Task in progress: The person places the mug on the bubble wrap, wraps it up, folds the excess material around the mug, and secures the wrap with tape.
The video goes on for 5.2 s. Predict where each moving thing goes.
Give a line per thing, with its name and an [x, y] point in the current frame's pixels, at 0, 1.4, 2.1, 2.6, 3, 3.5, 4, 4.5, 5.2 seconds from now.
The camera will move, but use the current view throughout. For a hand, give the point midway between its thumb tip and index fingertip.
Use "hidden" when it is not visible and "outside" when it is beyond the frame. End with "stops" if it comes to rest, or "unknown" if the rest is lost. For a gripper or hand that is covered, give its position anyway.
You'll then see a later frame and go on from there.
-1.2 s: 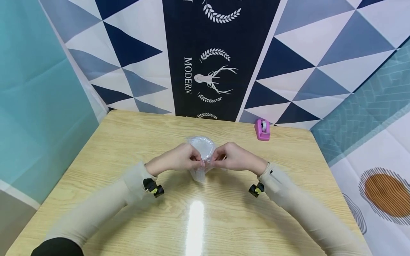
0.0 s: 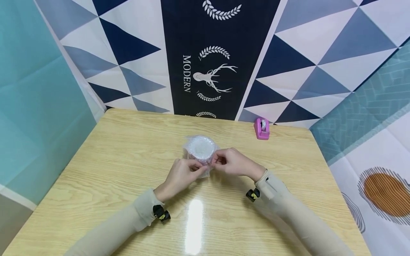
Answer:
left hand: [212, 170] [210, 169] [201, 170] [199, 152] [206, 152] [205, 151] [203, 152] [190, 157] [197, 154]
right hand: [221, 166] [218, 162] [218, 154] [214, 155] [210, 154] [211, 153] [213, 151] [223, 159] [222, 156]

